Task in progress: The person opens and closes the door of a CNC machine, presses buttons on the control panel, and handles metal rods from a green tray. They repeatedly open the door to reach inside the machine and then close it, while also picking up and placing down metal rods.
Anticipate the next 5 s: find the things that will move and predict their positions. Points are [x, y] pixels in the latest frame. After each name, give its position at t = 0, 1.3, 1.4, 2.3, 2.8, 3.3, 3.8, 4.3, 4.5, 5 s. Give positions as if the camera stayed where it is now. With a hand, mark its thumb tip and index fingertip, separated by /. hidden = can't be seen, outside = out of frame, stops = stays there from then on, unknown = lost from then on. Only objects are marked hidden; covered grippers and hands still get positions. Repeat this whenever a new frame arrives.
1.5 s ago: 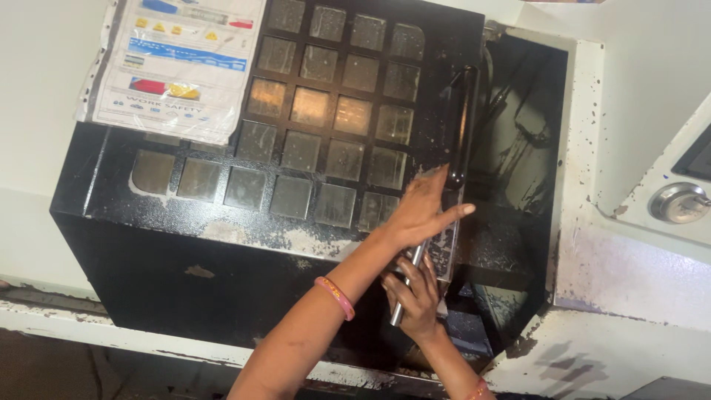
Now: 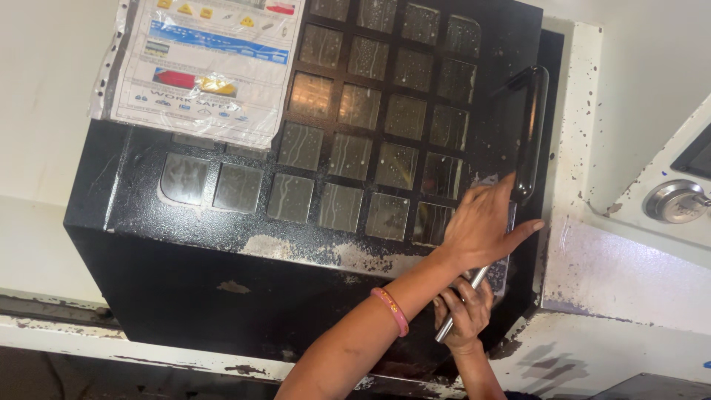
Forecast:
black sliding machine door with grid window: [340, 187] [346, 186] [346, 185] [287, 173] [239, 170] [183, 163] [206, 165] [212, 174] [218, 175] [230, 172]
steel rod: [461, 304] [467, 306] [466, 307] [528, 366] [508, 339] [400, 235] [365, 171] [378, 170] [378, 172] [364, 166]
left hand: [541, 227]/[508, 173] [535, 223]/[508, 179] [534, 218]/[508, 178] [480, 177]/[454, 158] [431, 165]/[404, 149] [344, 163]/[327, 155] [328, 203]/[319, 197] [323, 220]/[316, 212] [322, 222]/[315, 214] [335, 219]/[326, 211]
right hand: [433, 293]/[442, 290] [442, 296]/[448, 287] [441, 297]/[448, 288] [578, 357]/[553, 372] [535, 313]/[528, 328] [412, 206]/[400, 220] [370, 154]/[364, 158] [406, 165]/[397, 163] [401, 157]/[384, 161] [384, 146]/[369, 149]

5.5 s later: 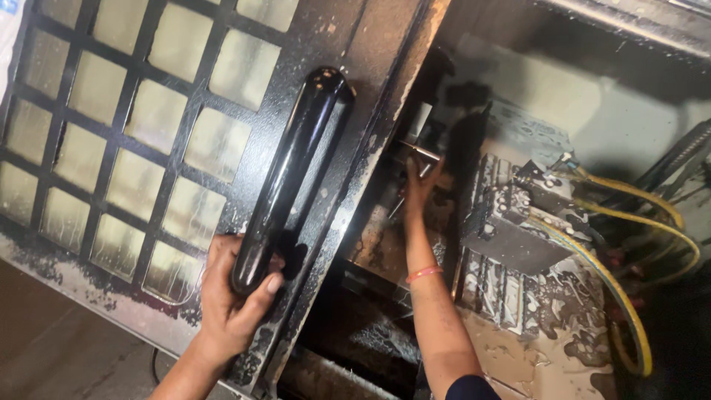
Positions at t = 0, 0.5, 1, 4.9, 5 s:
black sliding machine door with grid window: [71, 191] [93, 177] [114, 178] hidden [228, 124]
steel rod: [411, 190] [425, 197] [422, 195] [420, 134] [420, 134]
shiny machined steel rod: [422, 151] [437, 165] [437, 164] [511, 128] [493, 134]
left hand: [276, 277]/[271, 262] [312, 269]/[300, 237] [323, 256]/[312, 217] unknown
right hand: [410, 164]/[442, 160] [421, 170]/[464, 159] [427, 163]/[470, 158] [511, 147]/[509, 140] [491, 149]/[496, 146]

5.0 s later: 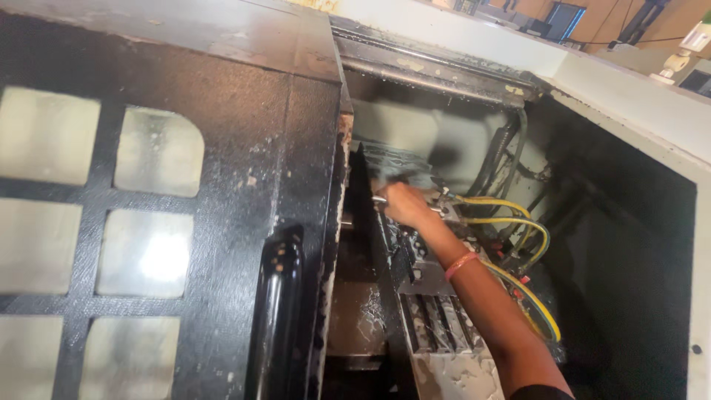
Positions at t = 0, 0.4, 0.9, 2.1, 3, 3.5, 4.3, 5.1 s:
black sliding machine door with grid window: [122, 278] outside outside [329, 362] [285, 347] outside stops
shiny machined steel rod: [404, 207] [398, 229] [532, 332] outside outside outside outside outside
left hand: outside/[269, 384] outside [348, 345]/[301, 292] outside/[608, 341] outside/[617, 360] outside/[399, 376] outside/[385, 395] outside/[381, 393]
right hand: [385, 207]/[387, 204] [375, 225]/[375, 215] [494, 321]/[496, 304] outside outside outside outside outside

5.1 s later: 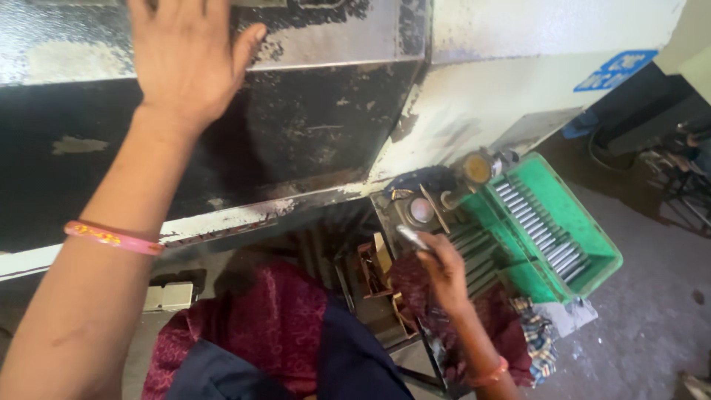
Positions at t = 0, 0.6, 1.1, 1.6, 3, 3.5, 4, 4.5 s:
shiny machined steel rod: [421, 244] [419, 244] [434, 206] [436, 201] stops
left hand: [249, 36]/[221, 1] [250, 41]/outside [249, 39]/outside [244, 50]/outside [238, 50]/outside stops
right hand: [421, 259]/[421, 242] [425, 258]/[424, 243] [424, 213]/[437, 201] [424, 209]/[432, 200] stops

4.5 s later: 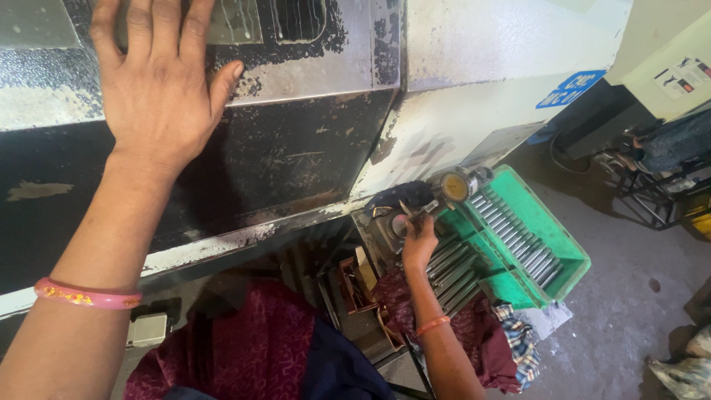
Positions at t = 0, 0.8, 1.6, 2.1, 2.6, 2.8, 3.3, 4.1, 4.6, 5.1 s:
shiny machined steel rod: [421, 212] [420, 212] [427, 295] [422, 307] [381, 253] [321, 238] [284, 256] [316, 268] [376, 284] [516, 281]
small dark slotted snap gauge: hidden hidden hidden hidden [290, 242] [294, 237] [254, 236] [258, 233] [293, 257] [387, 328]
left hand: [224, 76]/[189, 12] [225, 76]/[189, 9] [218, 78]/[187, 42] [253, 110]/[222, 31] [276, 228]/[302, 228] [256, 224]/[297, 221] [207, 228]/[267, 218] [213, 221]/[270, 221] [280, 234]/[311, 239] [402, 304]/[395, 305]
right hand: [408, 222]/[418, 213] [407, 223]/[415, 216] [419, 305]/[429, 302] [412, 318]/[425, 314] [369, 271]/[369, 272] [305, 254]/[305, 244] [285, 263]/[278, 266] [319, 272]/[302, 275] [376, 293]/[379, 281] [512, 281]/[510, 282]

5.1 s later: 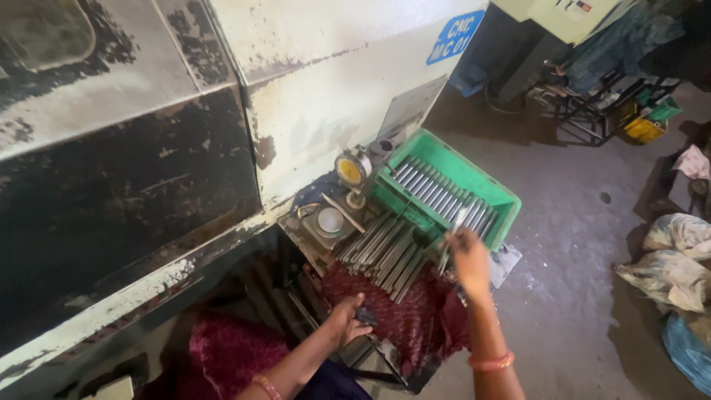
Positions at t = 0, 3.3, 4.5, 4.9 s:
dull steel rod: hidden [417, 252] [375, 274] [325, 251]
right hand: [449, 236]/[449, 238] [401, 283]/[409, 263] [361, 286]/[360, 281] [306, 241]/[301, 249]

